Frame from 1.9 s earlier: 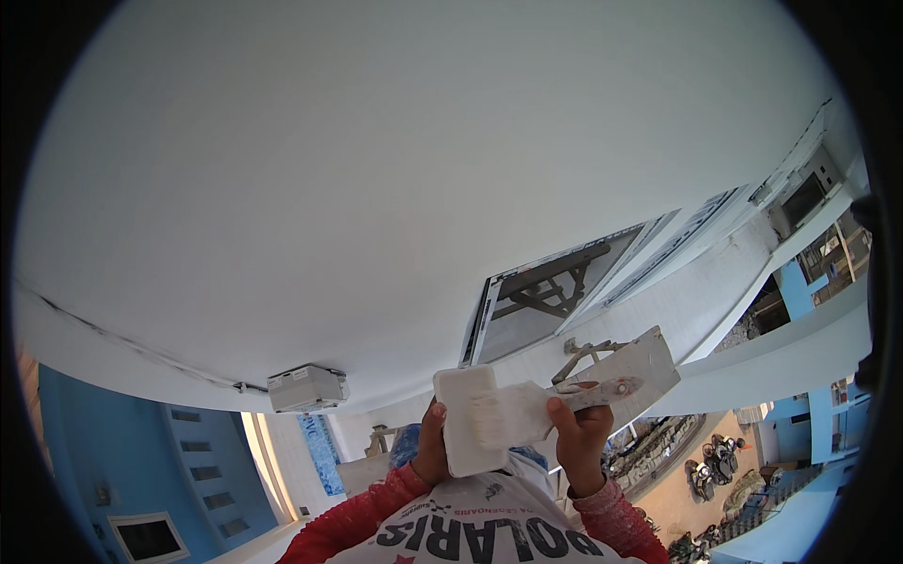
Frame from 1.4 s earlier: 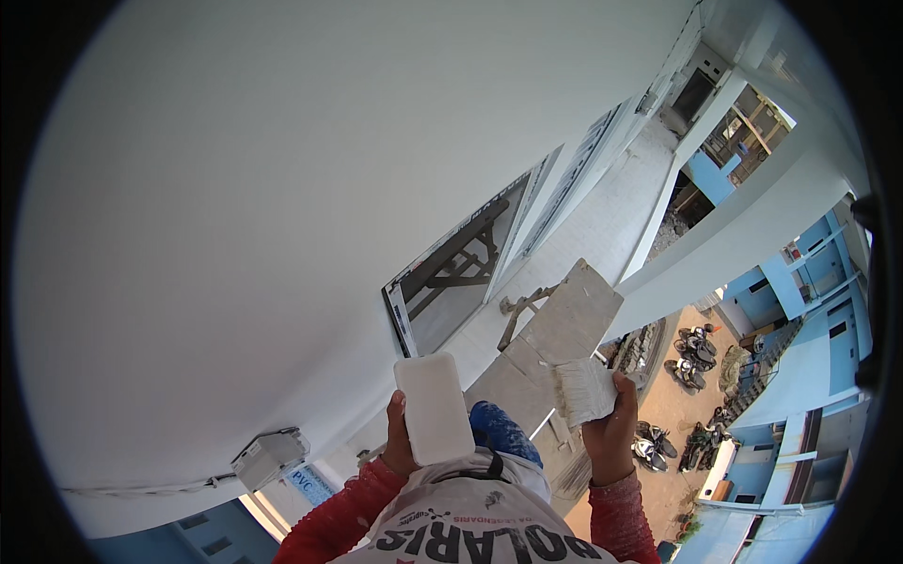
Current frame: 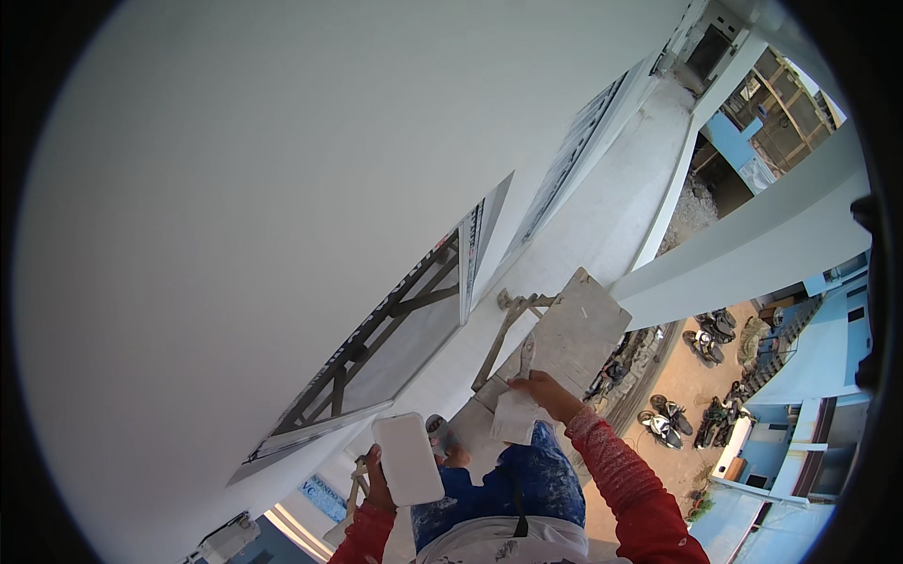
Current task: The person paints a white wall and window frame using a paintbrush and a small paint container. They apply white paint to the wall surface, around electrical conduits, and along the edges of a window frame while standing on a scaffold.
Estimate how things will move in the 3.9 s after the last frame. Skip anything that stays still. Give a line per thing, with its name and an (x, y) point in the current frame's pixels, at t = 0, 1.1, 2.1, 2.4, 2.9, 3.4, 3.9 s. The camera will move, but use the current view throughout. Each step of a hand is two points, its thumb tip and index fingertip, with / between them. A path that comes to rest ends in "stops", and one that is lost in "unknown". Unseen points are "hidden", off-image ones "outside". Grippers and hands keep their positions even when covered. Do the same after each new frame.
white rectangular paint container: (408, 458) (427, 397) (451, 355) stops
paint-covered flat paintbrush: (519, 396) (436, 371) (512, 307) (514, 314) (459, 336) (484, 330) (487, 342)
left hand: (371, 440)/(417, 426) (402, 391)/(425, 377) (426, 351)/(446, 338) (437, 348)/(454, 339) stops
right hand: (514, 383)/(511, 390) (425, 367)/(433, 369) (518, 287)/(509, 293) (518, 305)/(512, 305) (457, 341)/(461, 334) (485, 325)/(478, 319) (497, 331)/(481, 330)

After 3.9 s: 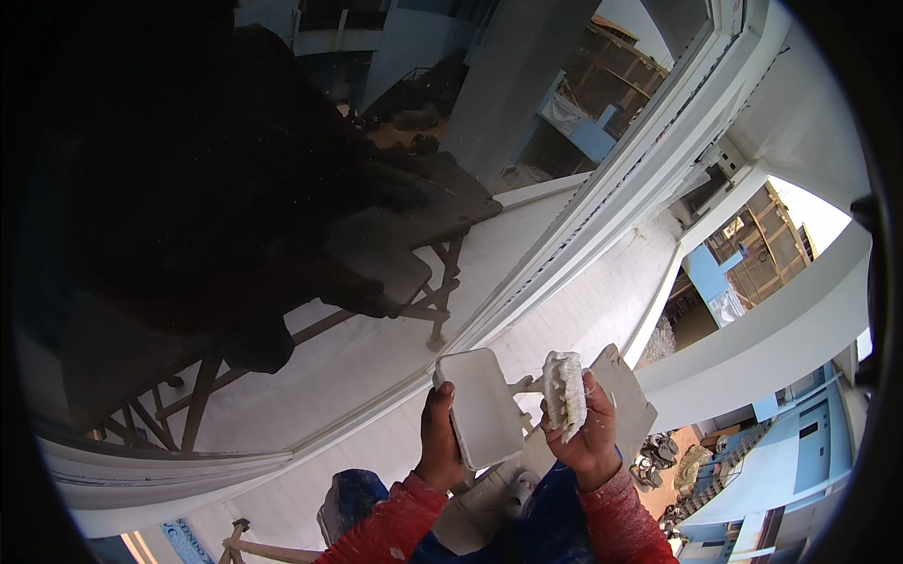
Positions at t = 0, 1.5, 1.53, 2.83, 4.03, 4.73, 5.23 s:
white rectangular paint container: (480, 409) (466, 413) (466, 413) (463, 404) (463, 402) (465, 406) (455, 419)
paint-covered flat paintbrush: (566, 393) (673, 242) (677, 241) (772, 124) (765, 114) (741, 122) (542, 310)
left hand: (448, 383)/(468, 375) (434, 389)/(460, 382) (433, 389)/(459, 383) (425, 380)/(452, 372) (426, 377)/(452, 370) (427, 381)/(458, 373) (414, 392)/(450, 386)
right hand: (592, 372)/(560, 365) (656, 239)/(673, 222) (654, 242)/(673, 222) (753, 124)/(762, 105) (765, 117)/(766, 88) (749, 130)/(744, 95) (549, 316)/(543, 294)

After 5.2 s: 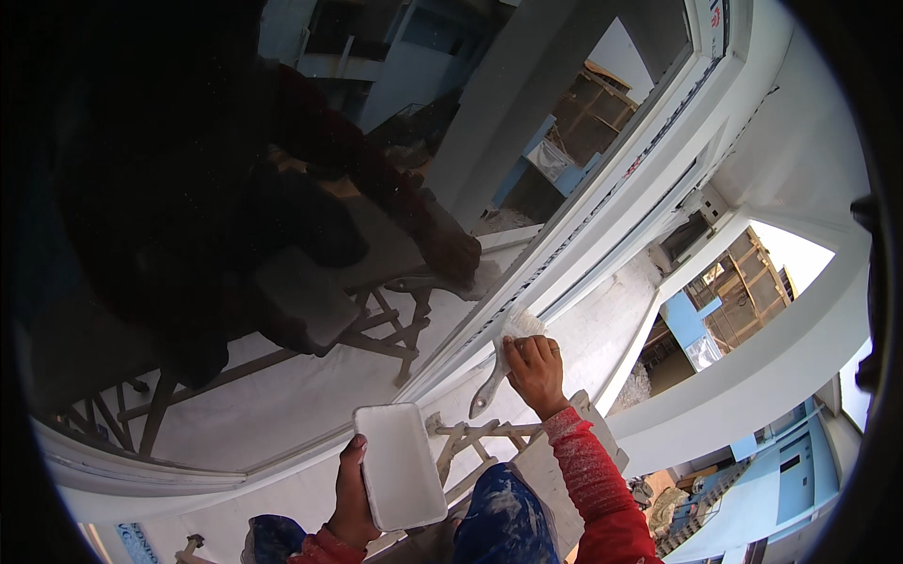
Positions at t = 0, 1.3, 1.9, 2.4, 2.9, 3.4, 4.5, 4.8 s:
white rectangular paint container: (399, 467) (382, 478) (386, 476) (388, 474) (392, 471) (394, 471) (390, 470) (388, 464)
paint-covered flat paintbrush: (506, 355) (532, 372) (544, 370) (533, 360) (548, 339) (487, 368) (480, 372) (539, 337)
left hand: (354, 435)/(398, 431) (328, 447)/(370, 440) (334, 443)/(377, 442) (338, 439)/(382, 441) (345, 436)/(394, 439) (349, 436)/(396, 440) (343, 437)/(385, 438) (341, 432)/(385, 433)
right hand: (514, 362)/(508, 338) (519, 375)/(524, 364) (534, 371)/(540, 362) (524, 363)/(528, 346) (541, 342)/(546, 328) (487, 368)/(488, 355) (480, 372)/(480, 358) (532, 339)/(534, 322)

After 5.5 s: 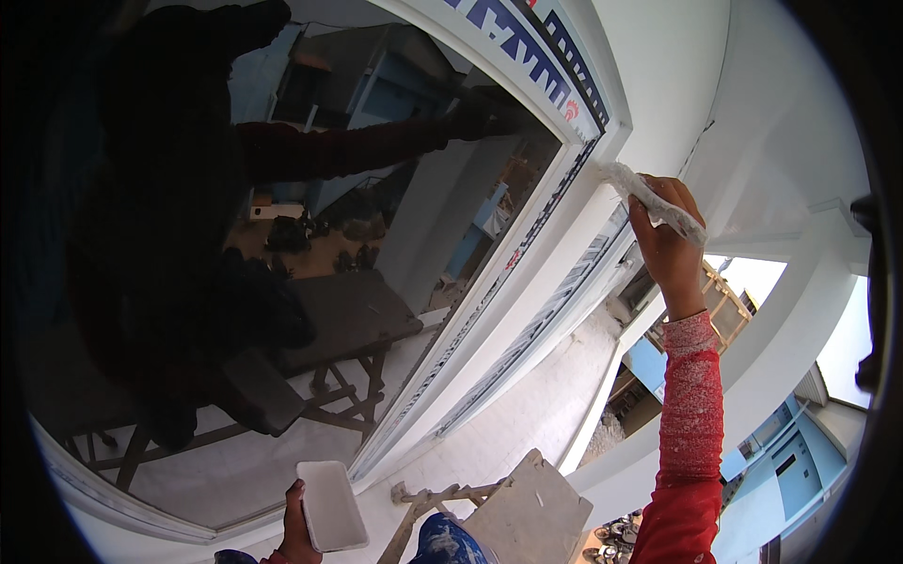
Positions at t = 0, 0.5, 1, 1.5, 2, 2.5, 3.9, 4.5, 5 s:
white rectangular paint container: (332, 505) (333, 503) (334, 502) (325, 500) (347, 505) (350, 509) (342, 497) (349, 495) (350, 495)
paint-covered flat paintbrush: (648, 199) (653, 177) (656, 270) (595, 336) (371, 455) (343, 465) (662, 213) (646, 187) (659, 150)
left hand: (294, 480)/(325, 478) (296, 479)/(328, 478) (294, 478)/(327, 475) (289, 474)/(324, 469) (311, 481)/(345, 478) (319, 483)/(338, 479) (304, 473)/(337, 469) (310, 470)/(346, 469) (311, 471)/(343, 468)
right hand: (633, 202)/(638, 186) (649, 173)/(652, 152) (645, 272)/(659, 255) (574, 335)/(583, 322) (363, 471)/(380, 461) (342, 477)/(357, 466) (656, 209)/(666, 184) (640, 181)/(644, 155) (648, 148)/(651, 111)

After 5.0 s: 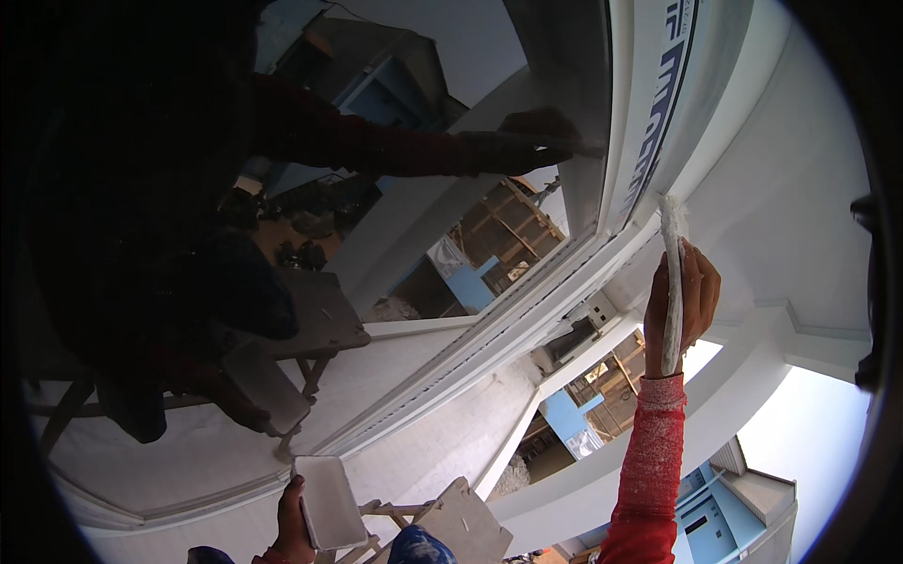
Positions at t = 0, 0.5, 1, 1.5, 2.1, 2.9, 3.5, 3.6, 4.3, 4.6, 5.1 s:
paint-covered flat paintbrush: (673, 268) (659, 267) (697, 245) (703, 270) (743, 207) (821, 121) (795, 125) (781, 97) (776, 133) (717, 206) (659, 253)
right hand: (664, 262)/(680, 243) (654, 261)/(667, 239) (691, 228)/(711, 203) (699, 262)/(716, 241) (729, 192)/(758, 159) (754, 148)/(817, 104) (741, 167)/(785, 116) (729, 146)/(775, 97) (719, 164)/(765, 125) (691, 223)/(703, 197) (651, 268)/(653, 245)

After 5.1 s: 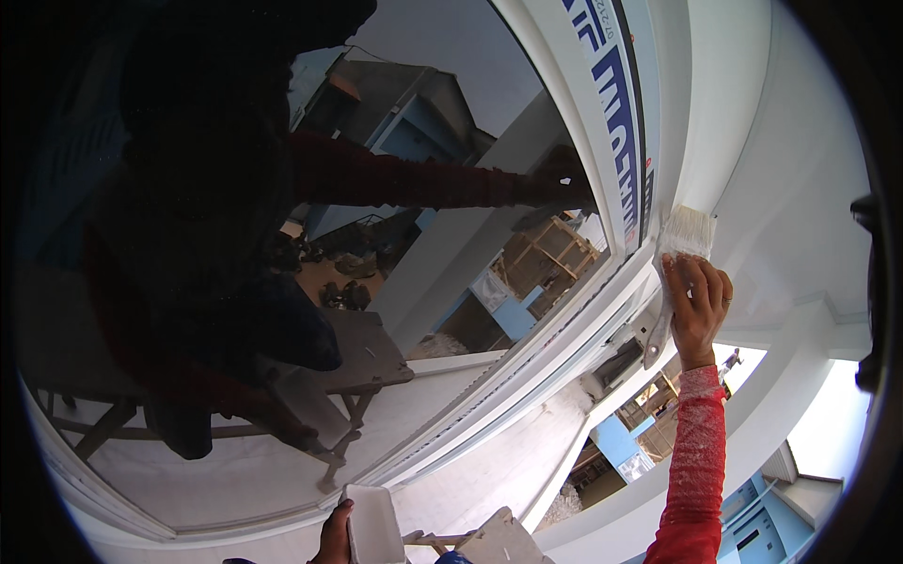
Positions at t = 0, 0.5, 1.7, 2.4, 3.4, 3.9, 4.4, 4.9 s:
white rectangular paint container: (374, 525) (370, 524) (370, 527) (369, 523) (360, 506) (349, 530) (357, 534) (360, 534)
paint-covered flat paintbrush: (677, 265) (664, 289) (663, 290) (657, 283) (618, 418) (450, 509) (400, 516) (431, 523)
left hand: (345, 497)/(372, 501) (339, 498)/(363, 501) (339, 500)/(365, 503) (340, 495)/(366, 497) (332, 493)/(356, 493) (319, 504)/(341, 506) (329, 509)/(351, 505) (327, 509)/(348, 504)
right hand: (672, 281)/(670, 258) (665, 295)/(665, 272) (661, 293)/(665, 268) (657, 287)/(660, 262) (605, 417)/(620, 400) (461, 503)/(444, 487) (396, 521)/(401, 504) (443, 511)/(427, 497)

